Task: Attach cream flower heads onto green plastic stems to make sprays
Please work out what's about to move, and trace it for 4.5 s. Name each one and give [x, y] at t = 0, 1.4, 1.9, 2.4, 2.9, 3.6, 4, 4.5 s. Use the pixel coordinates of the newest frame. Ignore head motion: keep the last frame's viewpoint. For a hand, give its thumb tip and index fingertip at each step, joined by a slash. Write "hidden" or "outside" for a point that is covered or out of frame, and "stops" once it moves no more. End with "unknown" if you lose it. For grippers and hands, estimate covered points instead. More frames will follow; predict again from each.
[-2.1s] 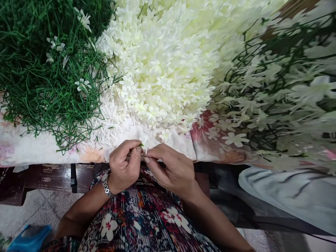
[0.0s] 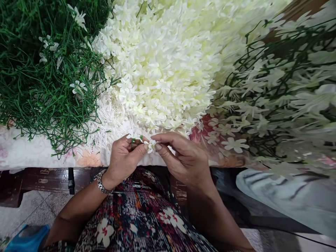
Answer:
green plastic stem: [134, 141] [103, 154] [109, 152] [116, 155] [115, 154] [123, 159] [128, 158] [128, 160]
cream flower head: [129, 137] [95, 156] [101, 151] [107, 154] [107, 154] [116, 160] [121, 161] [121, 162]
cream flower head: [151, 146] [117, 153] [123, 151] [135, 153] [134, 156] [142, 158] [149, 159] [142, 165]
white plastic stamen: hidden hidden [145, 156] [146, 154] [142, 152] [149, 156] [156, 161] [149, 166]
left hand: [149, 146]/[147, 141] [112, 152]/[114, 153] [119, 149]/[119, 154] [130, 153]/[133, 158] [134, 156]/[135, 157] [135, 159]/[137, 155] [138, 161]/[140, 158] [139, 163]/[138, 167]
right hand: [158, 147]/[154, 141] [130, 136]/[131, 140] [145, 159]/[144, 155] [141, 154]/[141, 152] [138, 159]/[138, 157] [143, 162]/[139, 156] [146, 163]/[146, 157] [143, 170]/[143, 165]

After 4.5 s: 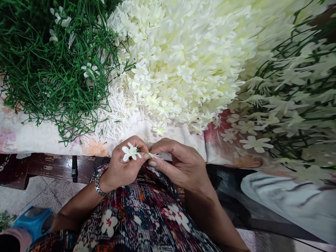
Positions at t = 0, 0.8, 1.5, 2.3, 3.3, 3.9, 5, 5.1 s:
green plastic stem: [138, 150] [134, 150] [136, 148] [148, 156] [147, 153] [145, 150] [144, 153] [144, 154]
cream flower head: [130, 152] [126, 151] [128, 149] [127, 155] [134, 158] [133, 154] [128, 157] [128, 157]
cream flower head: [152, 156] [149, 153] [156, 151] [157, 162] [154, 154] [150, 151] [150, 157] [150, 157]
left hand: [149, 154]/[148, 157] [148, 152]/[147, 153] [143, 152]/[151, 151] [148, 157]/[151, 158] [144, 154]/[149, 155] [141, 152]/[146, 155] [145, 153]/[147, 157] [145, 154]/[146, 156]
right hand: [152, 161]/[152, 156] [154, 156]/[151, 153] [160, 155]/[158, 153] [160, 167]/[159, 166] [159, 156]/[156, 156] [152, 153]/[151, 153] [158, 161]/[151, 157] [158, 164]/[151, 157]

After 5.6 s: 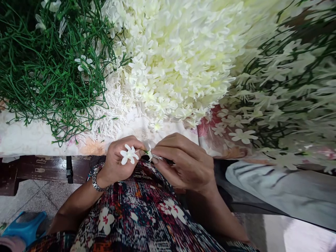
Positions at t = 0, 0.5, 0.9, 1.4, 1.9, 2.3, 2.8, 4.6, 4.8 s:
green plastic stem: [144, 151] [146, 151] [144, 148] [141, 147] [135, 148] [141, 152] [140, 151] hidden hidden
cream flower head: [129, 155] [131, 154] [132, 152] [130, 150] [118, 145] [122, 148] [125, 151] hidden hidden
cream flower head: [150, 153] [150, 152] [148, 150] [146, 148] [142, 151] [148, 157] [147, 154] hidden hidden
white plastic stamen: [157, 157] [156, 154] [155, 153] [152, 152] [148, 151] [156, 157] hidden hidden hidden
left hand: [144, 152]/[146, 156] [142, 151]/[147, 154] [140, 151]/[146, 153] [139, 148]/[144, 153] [140, 150]/[141, 152] [144, 154]/[144, 158] [143, 153]/[144, 159] [101, 144]/[108, 136] [101, 145]/[110, 139]
right hand: [156, 158]/[152, 154] [153, 155]/[151, 153] [151, 153]/[150, 151] [148, 150]/[146, 150] [156, 159]/[155, 148] [155, 158]/[153, 157] [154, 158]/[149, 156] [160, 138]/[153, 134] [125, 137]/[124, 134]

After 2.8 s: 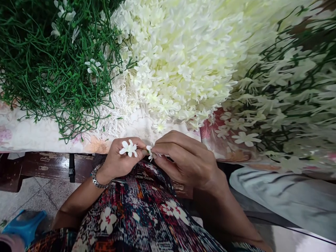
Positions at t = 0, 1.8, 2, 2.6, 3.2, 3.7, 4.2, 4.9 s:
left hand: [146, 151]/[147, 157] [107, 141]/[114, 133] [106, 143]/[114, 137] [111, 141]/[116, 134] [161, 124]/[158, 127] [154, 133]/[158, 131] [148, 139]/[151, 139] [157, 143]/[157, 140]
right hand: [157, 156]/[152, 153] [163, 137]/[157, 133] [130, 135]/[128, 133] [140, 135]/[139, 138] [179, 139]/[177, 139] [175, 132]/[173, 131] [162, 143]/[156, 138] [157, 137]/[163, 141]

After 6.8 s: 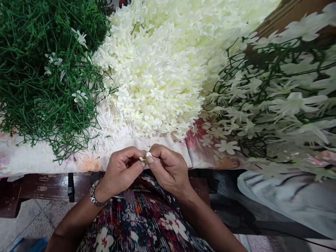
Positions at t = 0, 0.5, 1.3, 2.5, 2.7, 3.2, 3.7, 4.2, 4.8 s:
cream flower head: [149, 155] [149, 156] [150, 161] [146, 160] [148, 155] [147, 138] hidden hidden hidden
cream flower head: [143, 160] [144, 162] [145, 167] [142, 164] [141, 161] [134, 152] [138, 157] [132, 151] [140, 145]
left hand: [147, 163]/[147, 164] [145, 164]/[143, 166] [144, 167]/[145, 171] [139, 163]/[140, 169] [134, 161]/[133, 167] [127, 157]/[127, 159] [136, 161]/[135, 167] [126, 154]/[124, 157] [133, 150]/[131, 137]
right hand: [148, 159]/[153, 165] [150, 161]/[149, 163] [150, 162]/[149, 166] [147, 164]/[146, 165] [155, 158]/[156, 161] [152, 147]/[148, 141] [141, 164]/[139, 163] [162, 149]/[161, 150] [150, 146]/[148, 142]

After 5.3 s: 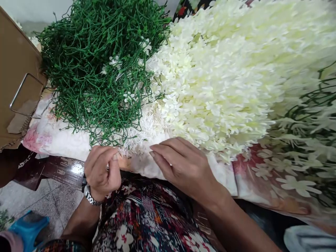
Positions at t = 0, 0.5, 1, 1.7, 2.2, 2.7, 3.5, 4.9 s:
cream flower head: [180, 154] [180, 154] [180, 154] [180, 154] [180, 154] [179, 157] [180, 164] [181, 172]
green plastic stem: hidden [118, 138] [147, 135] [160, 163] [159, 160] [174, 159] [162, 171] [161, 168]
left hand: [114, 158]/[121, 152] [109, 148]/[111, 136] [108, 148]/[109, 136] [173, 162]/[181, 166] [171, 160]/[173, 156] [173, 160]/[176, 159] [173, 169]/[182, 171] [178, 172]/[179, 170]
right hand: [155, 154]/[150, 151] [126, 143]/[124, 142] [148, 145]/[142, 144] [167, 185]/[162, 181] [200, 163]/[195, 159] [191, 163]/[184, 162] [192, 172]/[186, 174] [183, 178]/[182, 169]

